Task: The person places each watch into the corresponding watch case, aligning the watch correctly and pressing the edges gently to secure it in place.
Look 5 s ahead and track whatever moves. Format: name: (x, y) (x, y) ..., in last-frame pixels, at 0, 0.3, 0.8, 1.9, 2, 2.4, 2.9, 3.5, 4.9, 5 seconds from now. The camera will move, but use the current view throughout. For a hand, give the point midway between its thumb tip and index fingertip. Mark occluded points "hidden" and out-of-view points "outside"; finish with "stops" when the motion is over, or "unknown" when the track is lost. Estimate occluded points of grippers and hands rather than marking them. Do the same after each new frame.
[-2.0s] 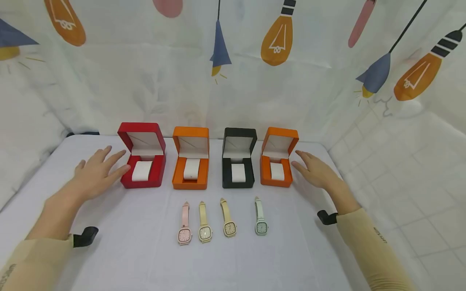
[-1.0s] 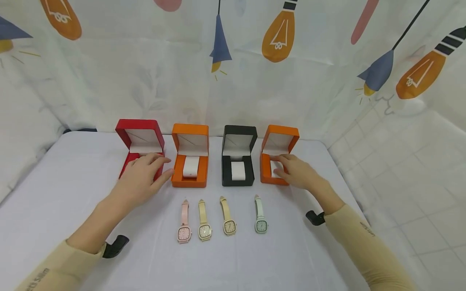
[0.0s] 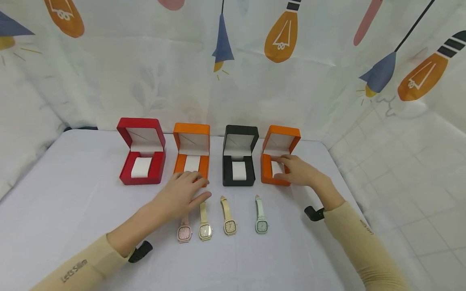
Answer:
left hand: (201, 193) (203, 193) (206, 195) (214, 201) (215, 203) (221, 211) (225, 215) (228, 219) (218, 212) (217, 212)
right hand: (267, 168) (270, 169) (272, 170) (273, 168) (274, 167) (276, 166) (273, 165) (273, 165) (276, 162) (277, 162)

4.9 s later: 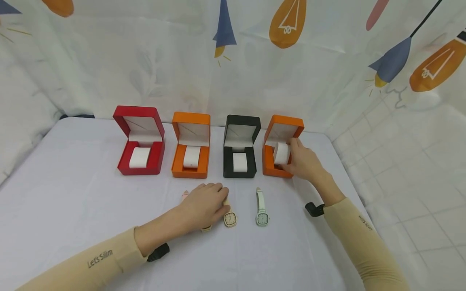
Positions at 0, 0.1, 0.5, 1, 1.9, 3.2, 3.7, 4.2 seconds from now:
cream-yellow wristwatch: (229, 213) (229, 213) (230, 212) (231, 210) (233, 210) (229, 197) (228, 188) (226, 182)
white watch cushion: (282, 154) (282, 154) (282, 154) (283, 154) (284, 153) (270, 153) (258, 161) (248, 169)
left hand: (218, 206) (217, 206) (217, 211) (220, 211) (224, 211) (222, 199) (221, 190) (218, 183)
right hand: (279, 155) (279, 155) (279, 155) (281, 155) (280, 156) (266, 156) (253, 163) (243, 170)

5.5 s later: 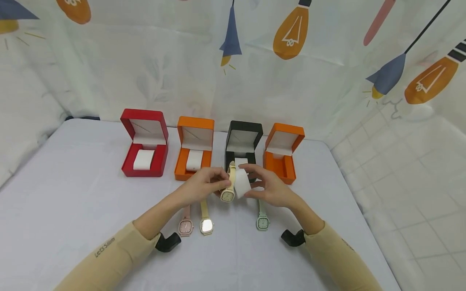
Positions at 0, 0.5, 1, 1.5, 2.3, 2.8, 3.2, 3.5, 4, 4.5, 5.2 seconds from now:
left hand: (223, 187) (222, 183) (222, 185) (224, 190) (223, 193) (223, 197) (227, 196) (229, 195) (227, 194) stops

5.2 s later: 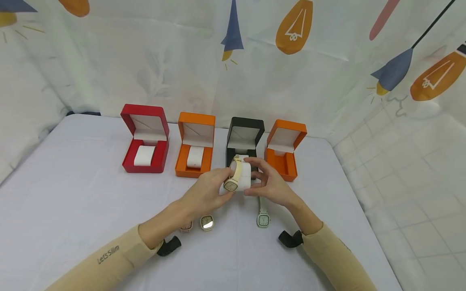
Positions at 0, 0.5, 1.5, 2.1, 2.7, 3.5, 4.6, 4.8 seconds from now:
cream-yellow wristwatch: (234, 177) (234, 176) (234, 172) (233, 171) (230, 170) (231, 168) (234, 171) (234, 172)
left hand: (227, 188) (227, 186) (228, 179) (226, 179) (225, 179) (225, 174) (224, 163) (225, 165)

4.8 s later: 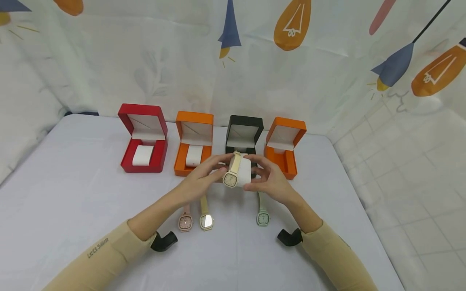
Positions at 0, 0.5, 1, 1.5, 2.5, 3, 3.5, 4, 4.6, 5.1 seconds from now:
white watch cushion: (242, 171) (241, 174) (241, 176) (240, 176) (240, 174) (238, 173) (236, 172) stops
left hand: (223, 164) (222, 167) (222, 171) (221, 172) (221, 171) (219, 171) stops
right hand: (236, 172) (236, 175) (235, 176) (235, 177) (235, 176) (233, 176) (231, 175) (230, 174) stops

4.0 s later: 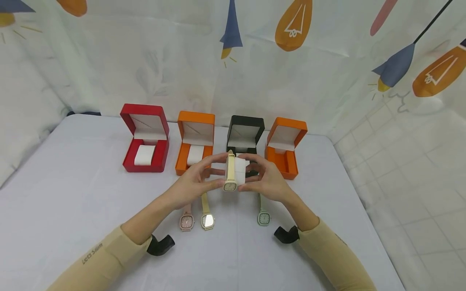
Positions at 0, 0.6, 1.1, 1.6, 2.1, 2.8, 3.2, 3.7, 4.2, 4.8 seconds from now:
cream-yellow wristwatch: (231, 175) (230, 175) (230, 175) (229, 182) (228, 181) (227, 180) (225, 181) (224, 183) stops
white watch cushion: (236, 171) (235, 172) (234, 173) (226, 178) (228, 177) (230, 177) (228, 178) stops
left hand: (219, 170) (218, 170) (217, 172) (222, 176) (218, 175) (216, 177) (214, 178) stops
right hand: (231, 173) (229, 174) (228, 175) (221, 181) stops

